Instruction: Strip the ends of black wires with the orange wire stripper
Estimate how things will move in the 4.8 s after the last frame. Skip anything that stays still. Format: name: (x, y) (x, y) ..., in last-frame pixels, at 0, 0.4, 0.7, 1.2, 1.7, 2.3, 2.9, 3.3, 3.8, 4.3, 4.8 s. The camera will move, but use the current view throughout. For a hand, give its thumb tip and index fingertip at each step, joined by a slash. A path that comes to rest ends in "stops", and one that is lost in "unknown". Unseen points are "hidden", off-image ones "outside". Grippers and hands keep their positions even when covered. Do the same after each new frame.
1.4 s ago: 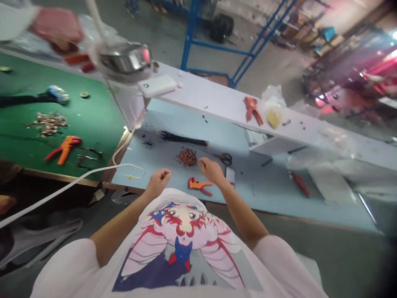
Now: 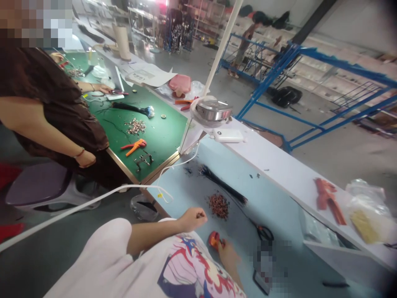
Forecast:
orange wire stripper: (215, 241) (217, 244) (218, 246) (221, 239) (230, 233) (226, 233) (214, 237) (220, 238) (231, 240) (248, 244) (248, 244)
single black wire: (203, 216) (210, 220) (207, 219) (212, 217) (214, 219) (214, 212) (213, 214) (217, 221) (222, 225) (230, 229) (224, 229)
left hand: (207, 220)/(206, 223) (212, 224)/(211, 226) (211, 221)/(208, 223) (214, 221)/(212, 219) (219, 222)/(213, 218) (219, 215)/(214, 212) (216, 218)/(213, 214) (219, 225)/(215, 224) (220, 229)/(219, 231) (227, 234)/(226, 234) (216, 235)/(220, 233)

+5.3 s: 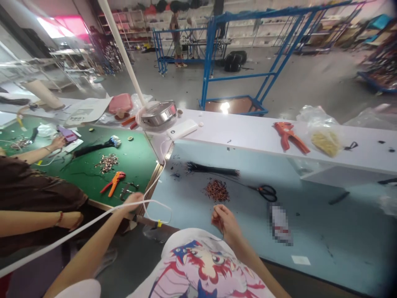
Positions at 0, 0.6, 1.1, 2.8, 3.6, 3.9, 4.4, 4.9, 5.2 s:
white power bank: (182, 129) (182, 129) hidden (195, 197) (207, 213) (207, 213) (205, 211) (202, 208) (197, 204)
left hand: (150, 187)/(147, 190) (164, 129)/(167, 136) unknown
right hand: (215, 206)/(216, 210) (212, 207)/(215, 215) (210, 202)/(212, 208) (222, 189)/(214, 196) (215, 199)/(215, 212) (215, 200)/(211, 211) (215, 199)/(217, 214) (220, 202)/(214, 197) (222, 198)/(218, 208)

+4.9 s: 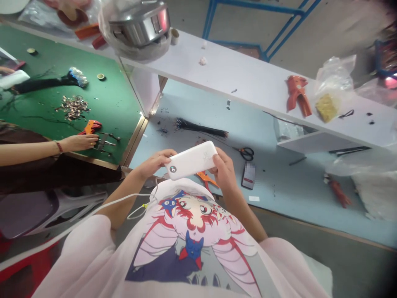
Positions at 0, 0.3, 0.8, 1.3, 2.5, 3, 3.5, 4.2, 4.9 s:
white power bank: (192, 161) (187, 156) (179, 78) (177, 63) (181, 62) stops
left hand: (171, 161)/(177, 160) (170, 151)/(174, 154) (165, 75)/(168, 80) (152, 59)/(161, 73) (143, 251)/(173, 226) unknown
right hand: (213, 154)/(206, 151) (215, 151)/(208, 160) (211, 159)/(210, 165) (199, 154)/(198, 160) (194, 173)/(195, 175) (190, 173)/(190, 175) (205, 162)/(202, 169) (207, 163)/(199, 163) (210, 183)/(213, 180)

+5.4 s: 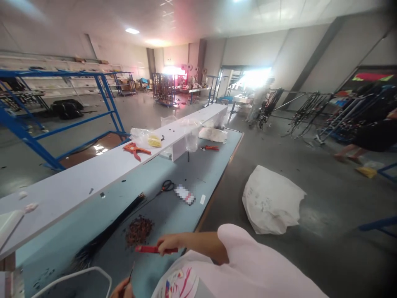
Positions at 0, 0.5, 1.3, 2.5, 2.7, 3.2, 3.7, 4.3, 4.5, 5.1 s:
orange wire stripper: (154, 253) (141, 257) (135, 279) (128, 284) (127, 283) (123, 286) (125, 280) (126, 278) stops
single black wire: (124, 280) (119, 290) outside outside outside outside outside outside outside outside

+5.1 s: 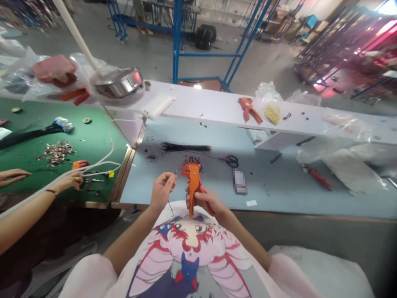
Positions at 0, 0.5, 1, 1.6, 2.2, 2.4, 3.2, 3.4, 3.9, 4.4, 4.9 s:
orange wire stripper: (194, 182) (195, 186) (194, 188) (195, 187) (195, 186) (194, 183) (205, 195) (202, 191) (205, 194) stops
single black wire: (169, 192) (180, 180) (185, 184) (186, 184) (187, 182) (186, 180) (166, 176) (178, 180) (182, 184) (191, 191) (192, 189)
left hand: (175, 175)/(175, 180) (180, 182)/(181, 182) (186, 186)/(187, 187) (188, 186)/(189, 186) (188, 184)/(190, 185) (188, 182)/(189, 183) (170, 177)/(170, 176) (179, 181)/(180, 180) (185, 185)/(184, 185) (189, 191)/(189, 193) (191, 190)/(189, 192)
right hand: (195, 194)/(188, 191) (200, 195)/(190, 194) (197, 194)/(190, 196) (196, 189)/(192, 196) (196, 186)/(193, 195) (194, 182)/(194, 193) (207, 200)/(209, 195) (202, 194)/(204, 189) (185, 188)/(185, 189) (192, 191)/(192, 197) (194, 191)/(194, 196)

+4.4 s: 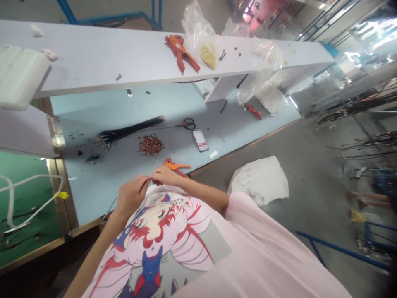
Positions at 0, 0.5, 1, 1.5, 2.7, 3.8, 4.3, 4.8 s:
white power bank: (20, 77) (20, 77) (20, 77) (20, 77) (20, 77) (29, 80) (2, 67) outside
single black wire: (151, 180) (154, 175) (157, 168) (163, 164) (142, 165) hidden hidden hidden
left hand: (149, 181)/(150, 181) (152, 177)/(152, 179) (156, 170)/(155, 173) (161, 165)/(161, 169) (142, 167)/(146, 170) (13, 103)/outside outside outside
right hand: (153, 178)/(154, 184) (156, 176)/(158, 181) (159, 169)/(161, 173) (165, 165)/(167, 167) (143, 165)/(144, 166) (138, 184)/(140, 188) (141, 184)/(142, 188) (142, 183)/(142, 188)

